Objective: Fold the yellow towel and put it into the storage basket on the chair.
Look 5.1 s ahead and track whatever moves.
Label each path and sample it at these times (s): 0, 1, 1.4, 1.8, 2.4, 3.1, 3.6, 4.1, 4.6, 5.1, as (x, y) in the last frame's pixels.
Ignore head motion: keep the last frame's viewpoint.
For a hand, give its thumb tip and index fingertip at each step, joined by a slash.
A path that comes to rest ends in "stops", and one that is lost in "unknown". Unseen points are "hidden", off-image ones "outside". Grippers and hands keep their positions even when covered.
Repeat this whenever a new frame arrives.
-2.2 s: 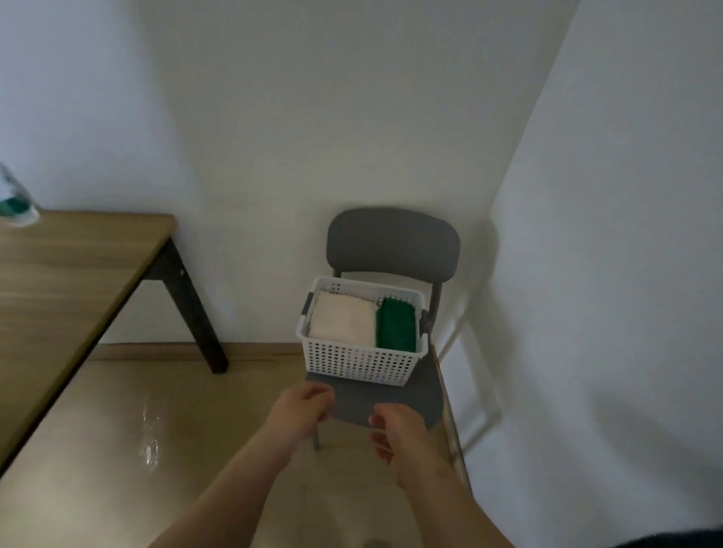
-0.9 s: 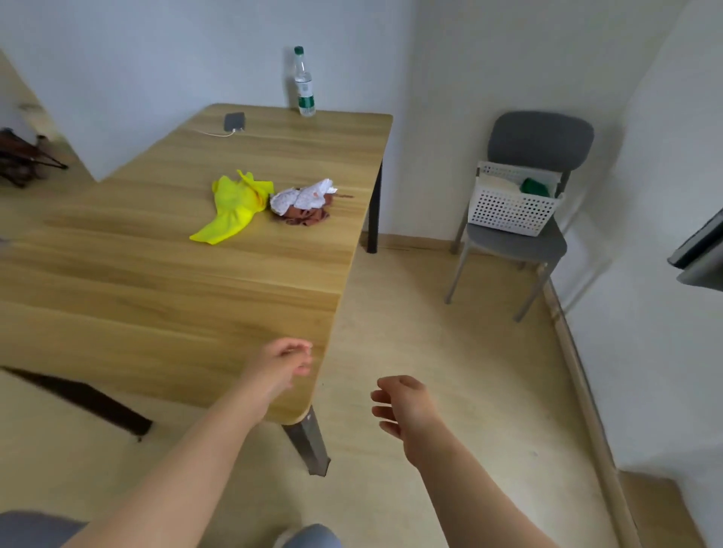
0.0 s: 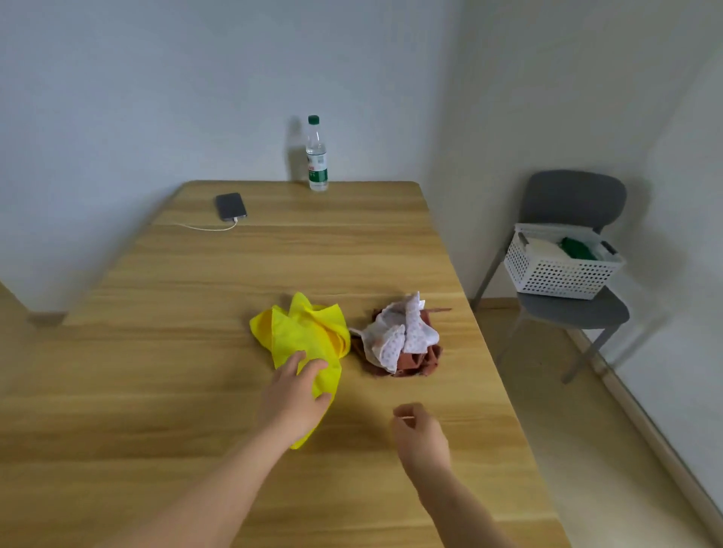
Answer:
yellow towel: (305, 345) (305, 412) (285, 464) (284, 464) (307, 438) (308, 485) (305, 485) outside (289, 453) (311, 505)
left hand: (330, 389)/(326, 358) (266, 485)/(287, 472) outside outside/(218, 536) (257, 499)/(266, 456) outside (167, 522)/(188, 497) outside outside outside/(209, 543)
right hand: (397, 420)/(391, 412) (336, 529)/(342, 512) outside outside outside outside outside unknown

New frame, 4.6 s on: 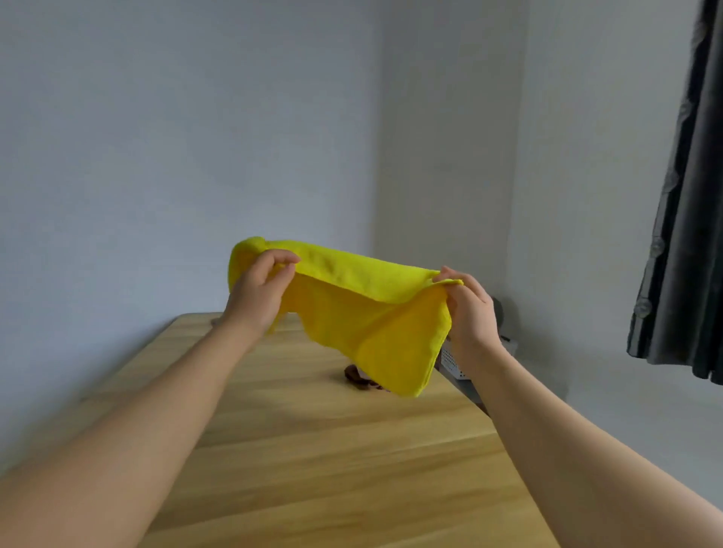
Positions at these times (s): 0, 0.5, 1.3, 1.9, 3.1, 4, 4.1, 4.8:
yellow towel: (356, 307) (343, 454) (341, 438) (338, 440) (345, 462) (362, 468) (362, 467) (293, 478)
left hand: (298, 266)/(304, 262) (289, 461)/(281, 460) (290, 461)/(263, 422) (251, 468)/(239, 431) (331, 468)/(315, 441) (319, 461)/(314, 448) (320, 469)/(314, 452) (249, 429)/(252, 433)
right hand: (442, 287)/(430, 278) (433, 461)/(432, 460) (420, 450)/(420, 456) (423, 454)/(423, 456) (400, 418)/(415, 412) (488, 467)/(483, 472) (487, 463)/(481, 469) (286, 418)/(293, 449)

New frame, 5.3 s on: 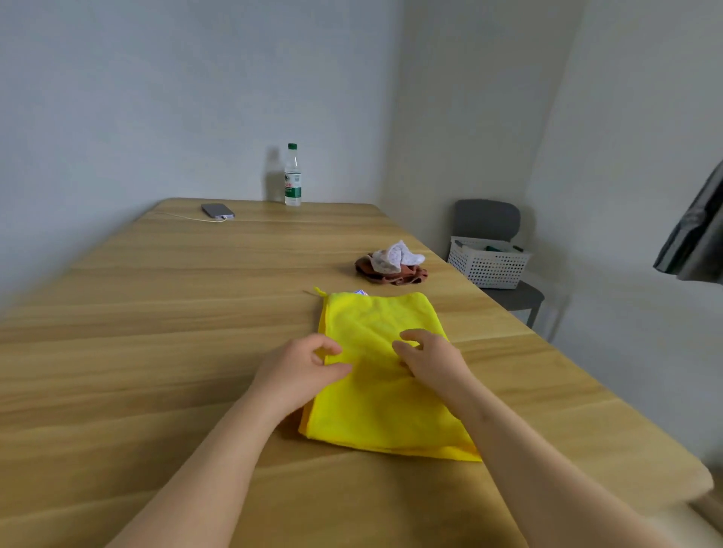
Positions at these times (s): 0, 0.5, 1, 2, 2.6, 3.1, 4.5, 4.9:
yellow towel: (378, 373) (381, 371) (396, 370) (400, 390) (394, 358) (379, 332) (402, 372) (410, 374)
left hand: (352, 363)/(346, 349) (313, 391)/(313, 372) (391, 457)/(384, 413) (312, 456)/(315, 452) (320, 350)/(336, 351) (336, 298)/(332, 299) (385, 382)/(363, 345) (385, 395)/(345, 320)
right hand: (395, 340)/(396, 333) (425, 376)/(423, 377) (431, 456)/(433, 429) (477, 451)/(477, 453) (469, 370)/(468, 378) (427, 303)/(423, 303) (465, 369)/(487, 376) (480, 358)/(490, 355)

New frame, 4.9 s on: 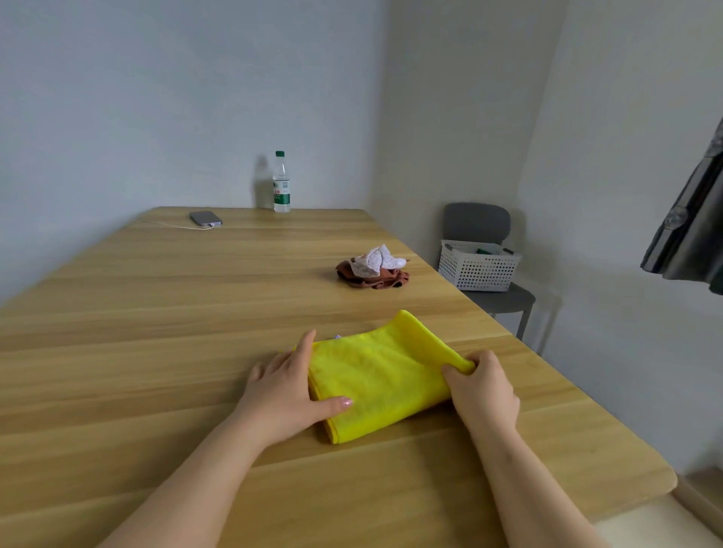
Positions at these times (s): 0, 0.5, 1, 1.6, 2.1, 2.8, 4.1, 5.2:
yellow towel: (378, 376) (336, 372) (343, 381) (347, 384) (345, 383) (425, 360) (601, 241) (499, 237)
left hand: (351, 398)/(315, 323) (301, 323)/(304, 310) (319, 354)/(309, 335) (348, 372)/(344, 349) (356, 376)/(341, 341) (428, 353)/(419, 314) (603, 232)/(589, 227) (498, 234)/(492, 227)
right hand: (449, 360)/(459, 356) (336, 393)/(334, 374) (334, 393)/(347, 410) (376, 356)/(376, 346) (355, 354)/(367, 358) (432, 342)/(426, 346) (615, 232)/(612, 229) (509, 234)/(505, 233)

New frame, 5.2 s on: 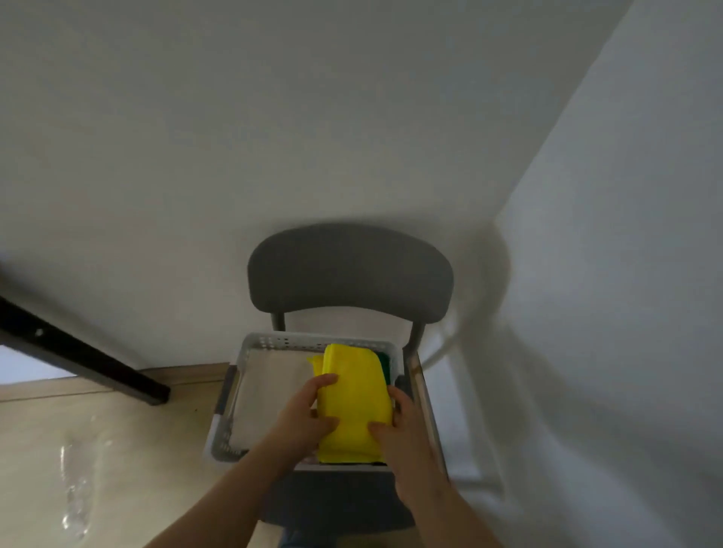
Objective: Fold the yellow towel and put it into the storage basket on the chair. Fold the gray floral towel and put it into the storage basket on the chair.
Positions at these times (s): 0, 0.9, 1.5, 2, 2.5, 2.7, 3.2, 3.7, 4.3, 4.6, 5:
left hand: (335, 417)/(338, 377) (335, 412)/(336, 395) outside unknown
right hand: (372, 422)/(383, 383) (369, 414)/(374, 395) outside unknown

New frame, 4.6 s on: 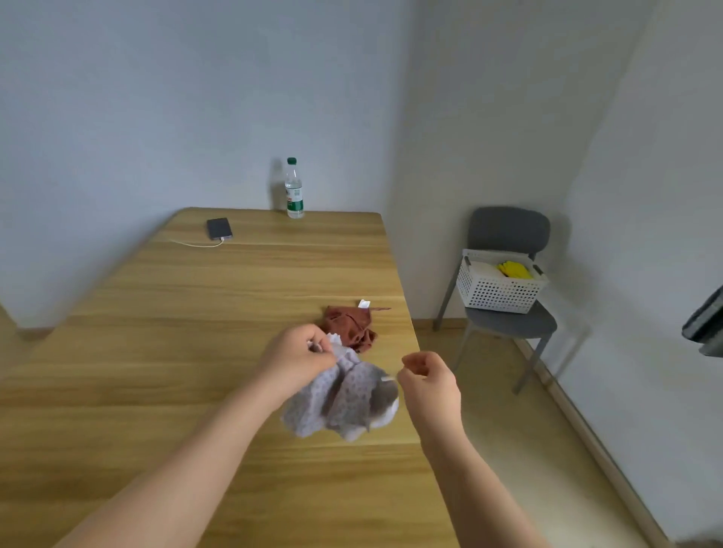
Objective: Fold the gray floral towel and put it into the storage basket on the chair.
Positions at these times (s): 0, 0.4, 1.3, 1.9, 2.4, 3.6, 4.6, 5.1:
gray floral towel: (341, 393) (294, 424) (307, 390) (341, 405) (336, 351) (323, 437) (339, 468) (339, 478)
left hand: (340, 357)/(333, 353) (299, 369)/(281, 357) (226, 331)/(233, 331) (335, 383)/(324, 375) (268, 293)/(279, 293) (284, 381)/(289, 385) (280, 512)/(292, 475) (287, 460)/(302, 455)
right hand: (403, 371)/(396, 356) (300, 376)/(300, 367) (353, 345)/(346, 341) (369, 327)/(360, 327) (390, 325)/(383, 320) (386, 426)/(384, 428) (397, 513)/(403, 511) (391, 468)/(401, 455)

